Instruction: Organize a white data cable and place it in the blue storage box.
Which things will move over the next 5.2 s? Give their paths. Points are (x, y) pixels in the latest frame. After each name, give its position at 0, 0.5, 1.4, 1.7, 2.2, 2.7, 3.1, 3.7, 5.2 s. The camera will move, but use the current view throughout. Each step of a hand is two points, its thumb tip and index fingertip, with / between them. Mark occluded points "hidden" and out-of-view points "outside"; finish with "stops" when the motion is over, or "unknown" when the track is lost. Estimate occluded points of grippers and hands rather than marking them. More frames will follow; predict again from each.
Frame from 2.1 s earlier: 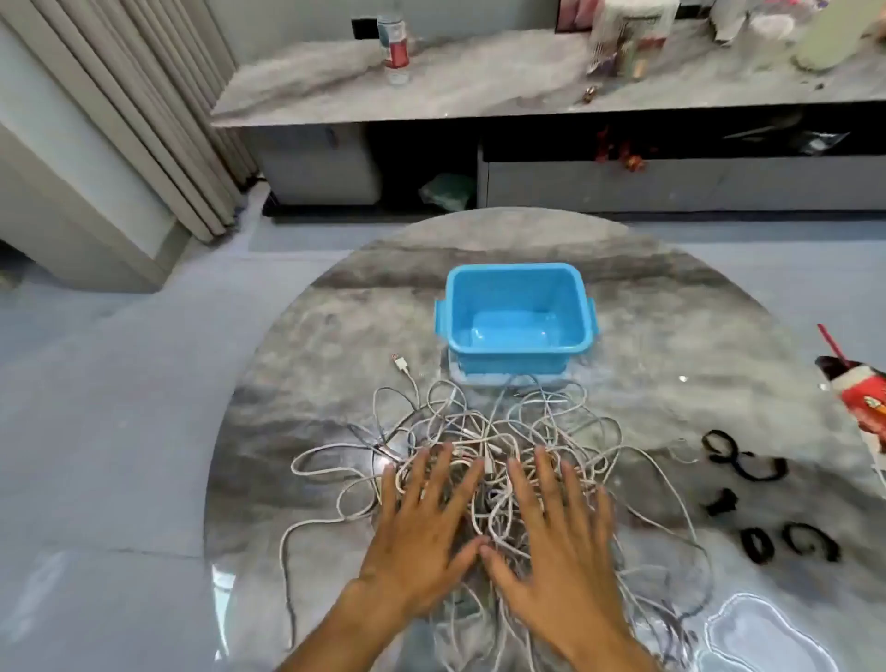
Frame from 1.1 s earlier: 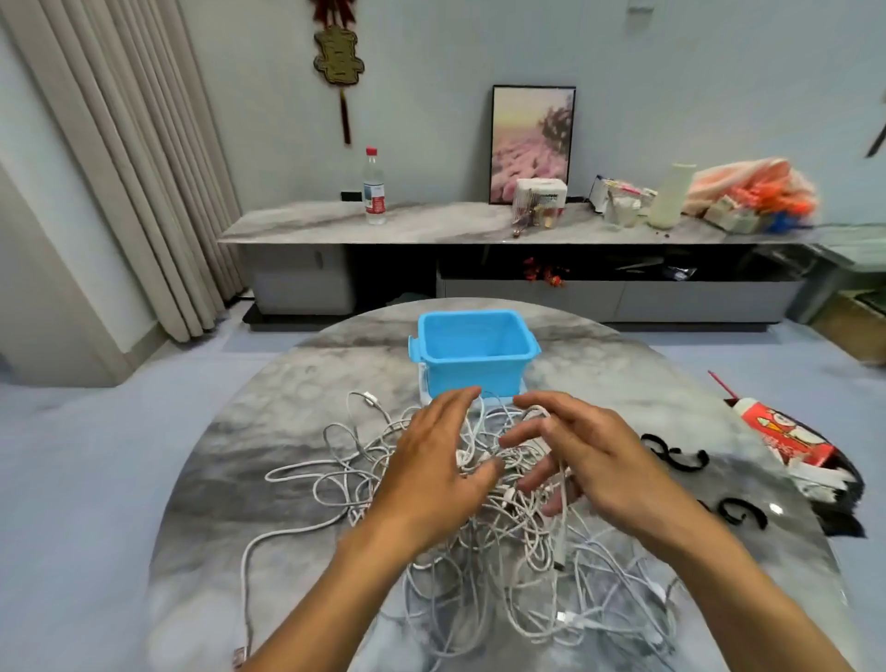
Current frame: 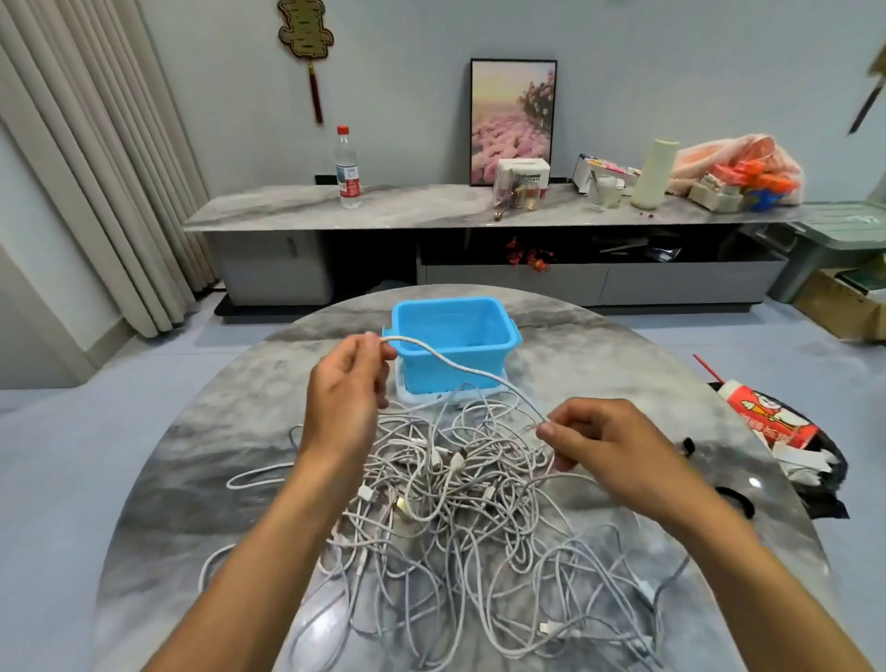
white data cable: (464, 367) (507, 403) (470, 335) (461, 395) (418, 403) (503, 420) (494, 421) (491, 414) (524, 428)
left hand: (361, 343)/(387, 361) (517, 410)/(532, 419) (443, 362)/(474, 381) (421, 355)/(464, 355) (406, 352)/(444, 365) (498, 410)/(527, 434) (481, 401)/(495, 449) (497, 405)/(529, 440) (512, 407)/(520, 470)
right hand: (540, 427)/(544, 445) (483, 444)/(467, 429) (518, 395)/(503, 418) (464, 433)/(481, 461) (518, 451)/(511, 464) (517, 419)/(509, 389) (518, 427)/(521, 422) (502, 424)/(506, 419) (540, 382)/(538, 405)

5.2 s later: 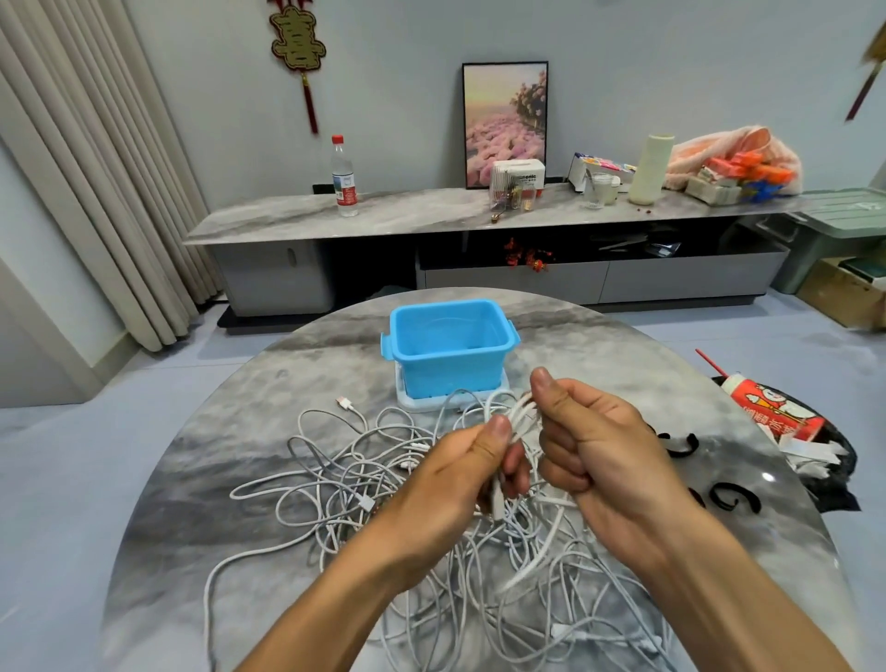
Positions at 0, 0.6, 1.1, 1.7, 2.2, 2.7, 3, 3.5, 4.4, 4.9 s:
white data cable: (515, 430) (478, 411) (478, 418) (249, 351) (283, 338) (432, 371) (492, 437) (488, 406) (514, 429) (491, 417)
left hand: (503, 409)/(512, 472) (471, 394)/(506, 442) (469, 399)/(505, 444) (228, 329)/(240, 352) (296, 331)/(313, 349) (433, 377)/(446, 413) (491, 430)/(501, 493) (490, 404)/(516, 450) (525, 451)/(510, 470) (506, 442)/(521, 411)
right hand: (531, 383)/(528, 405) (490, 425)/(491, 434) (497, 409)/(495, 421) (529, 409)/(542, 469) (540, 446)/(544, 427) (488, 435)/(491, 471) (504, 441)/(509, 459) (515, 406)/(500, 398) (532, 410)/(535, 414) (516, 409)/(508, 396)

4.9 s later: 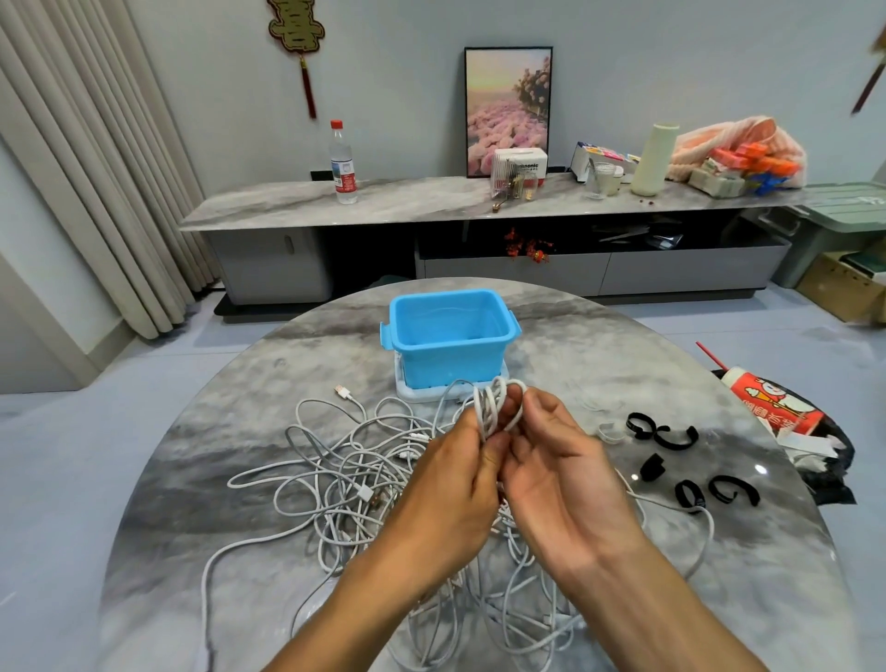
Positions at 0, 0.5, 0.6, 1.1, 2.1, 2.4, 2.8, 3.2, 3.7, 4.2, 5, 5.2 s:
white data cable: (494, 407) (509, 423) (511, 420) (532, 428) (356, 336) (506, 427) (500, 431) (499, 448) (495, 522) (494, 476) (470, 445) (425, 391)
left hand: (509, 433)/(524, 401) (477, 455)/(495, 448) (480, 454)/(494, 461) (547, 450)/(544, 472) (378, 341)/(396, 378) (491, 434)/(481, 472) (498, 449)/(493, 492) (501, 463)/(482, 488) (483, 505)/(484, 510) (478, 469)/(488, 458) (476, 430)/(501, 459) (421, 376)/(444, 393)
right hand: (520, 399)/(511, 386) (489, 426)/(497, 432) (499, 423)/(497, 425) (515, 398)/(523, 416) (469, 462)/(461, 491) (491, 445)/(513, 460) (514, 418)/(528, 403) (507, 438)/(493, 373) (465, 546)/(470, 527) (467, 488)/(484, 524) (460, 476)/(446, 511) (487, 554)/(505, 532)

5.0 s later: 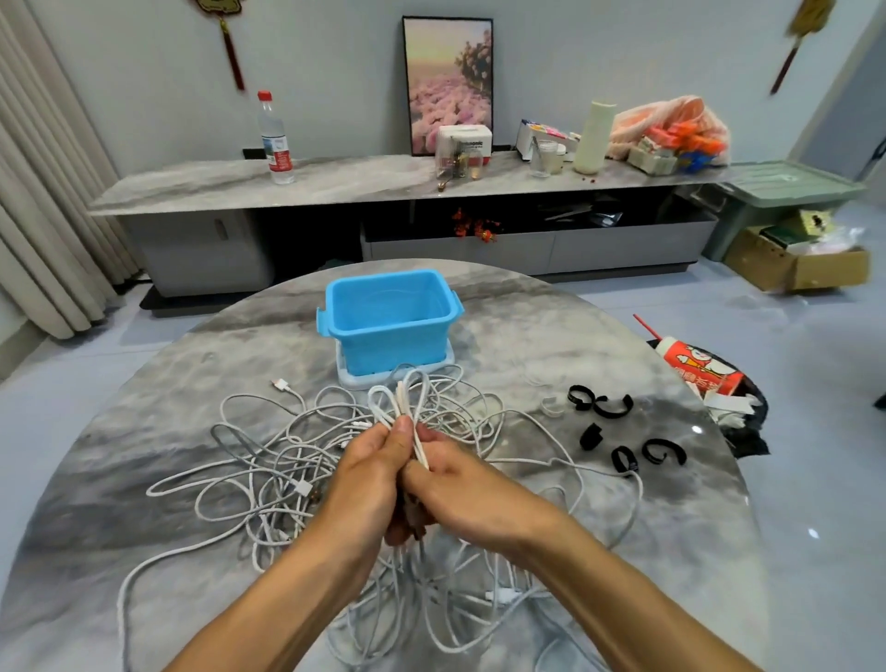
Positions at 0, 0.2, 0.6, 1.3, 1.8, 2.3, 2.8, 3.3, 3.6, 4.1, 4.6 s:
white data cable: (403, 430) (352, 377) (411, 418) (426, 415) (412, 402) (420, 399) (420, 404) (445, 416) (422, 402) (415, 396) (413, 395)
white cable tie strap: (552, 407) (552, 407) (559, 404) (536, 341) (401, 408) (418, 414) (419, 419) (445, 433) hidden hidden hidden
left hand: (410, 414)/(437, 441) (348, 361)/(373, 378) (415, 414)/(426, 430) (435, 421)/(445, 440) (429, 427)/(451, 461) (410, 391)/(433, 455) (404, 386)/(425, 431) (428, 403)/(468, 448) (412, 400)/(445, 434) (392, 378)/(417, 435) (384, 381)/(415, 401)
right hand: (393, 463)/(378, 501) (421, 540)/(445, 515) (590, 405)/(573, 404) (527, 342)/(527, 359) (406, 418)/(404, 442) (416, 422)/(418, 448) (426, 412)/(429, 447) (431, 424)/(411, 394) (432, 416)/(420, 409) (425, 414)/(437, 394) (412, 429)/(429, 418)

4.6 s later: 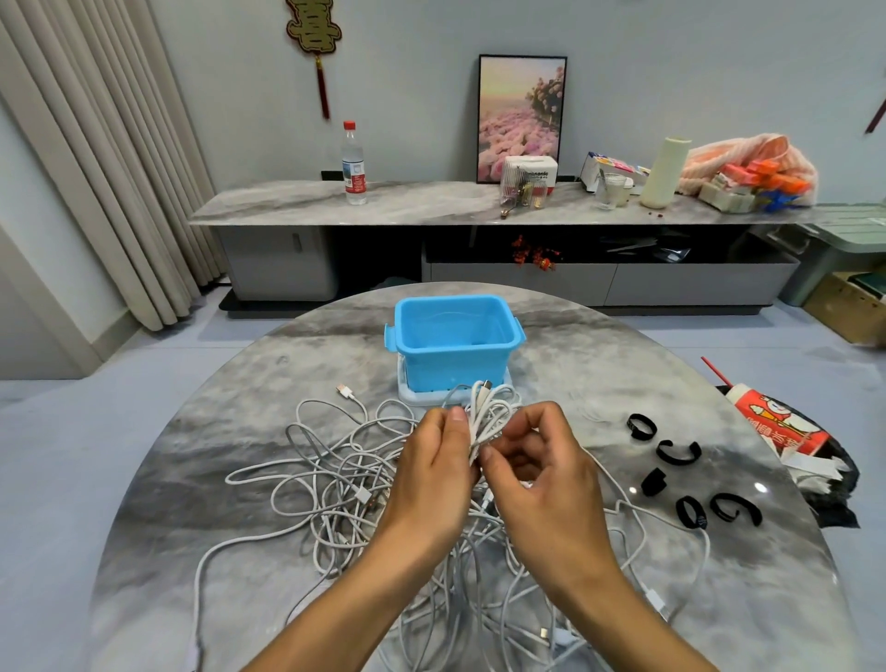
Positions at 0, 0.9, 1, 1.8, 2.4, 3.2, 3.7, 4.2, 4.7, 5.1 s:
white data cable: (486, 418) (488, 400) (489, 403) (492, 418) (492, 428) (501, 414) (488, 409) (485, 410) (512, 419) (480, 401)
white cable tie strap: hidden (488, 426) (490, 428) (490, 430) (499, 434) (504, 423) (499, 414) (498, 420) (511, 437) (476, 419)
left hand: (459, 402)/(485, 425) (490, 404)/(498, 442) (493, 407)/(503, 447) (487, 436)/(507, 445) (492, 423)/(503, 458) (490, 408)/(516, 449) (492, 409)/(497, 431) (497, 413)/(490, 435) (525, 429)/(538, 452) (503, 419)/(504, 444)
right hand: (482, 451)/(503, 443) (486, 436)/(488, 432) (487, 436)/(489, 436) (502, 434)/(506, 441) (509, 439)/(510, 445) (512, 416)/(516, 427) (506, 410)/(511, 432) (511, 408)/(510, 420) (521, 397)/(522, 408) (498, 438)/(499, 436)

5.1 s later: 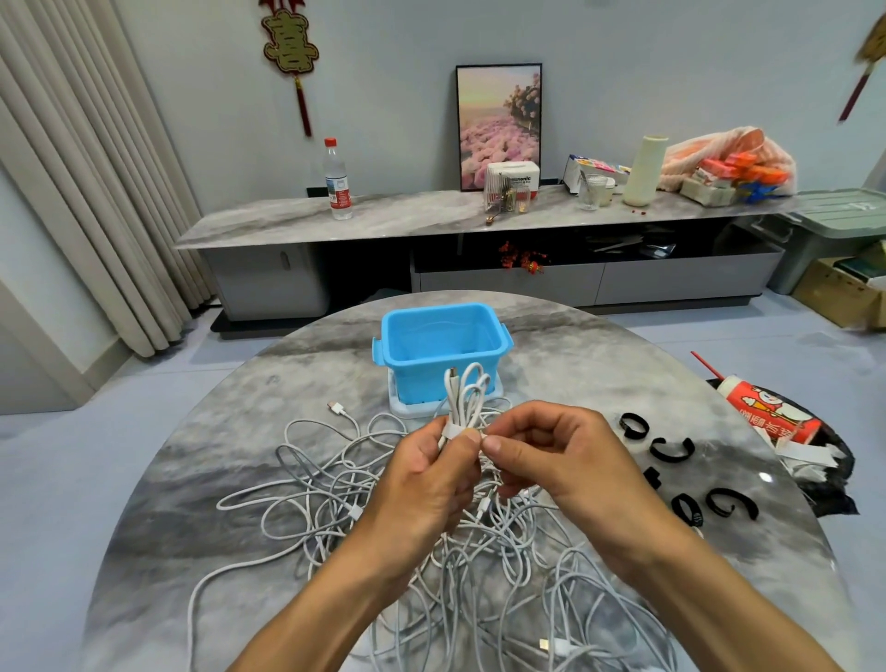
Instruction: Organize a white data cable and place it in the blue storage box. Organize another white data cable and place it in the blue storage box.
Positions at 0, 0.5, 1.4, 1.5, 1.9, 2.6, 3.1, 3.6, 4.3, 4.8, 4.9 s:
white data cable: (462, 413) (455, 414) (467, 424) (469, 428) (427, 412) (429, 314) (425, 354) stops
white cable tie strap: (457, 432) (448, 435) (472, 438) (474, 442) (427, 411) (433, 316) hidden hidden hidden hidden hidden
white data cable: hidden hidden hidden hidden hidden hidden hidden (549, 554) (579, 464) (603, 449) (583, 435)
left hand: (483, 431)/(485, 456) (478, 431)/(487, 451) (484, 429)/(520, 425) (482, 432)/(528, 425) (419, 404)/(471, 393) (353, 393)/(382, 386) (325, 384)/(352, 382) (430, 455)/(457, 448) (586, 596)/(586, 558) (487, 442)/(477, 481) (460, 408)/(449, 457)
right hand: (481, 450)/(482, 448) (473, 451)/(475, 453) (465, 469)/(448, 446) (472, 472)/(451, 448) (473, 458)/(468, 469) (433, 335)/(432, 320) (456, 341)/(463, 314) (527, 599)/(522, 575) (600, 396)/(582, 391) (689, 391)/(666, 391) (671, 394)/(648, 408)

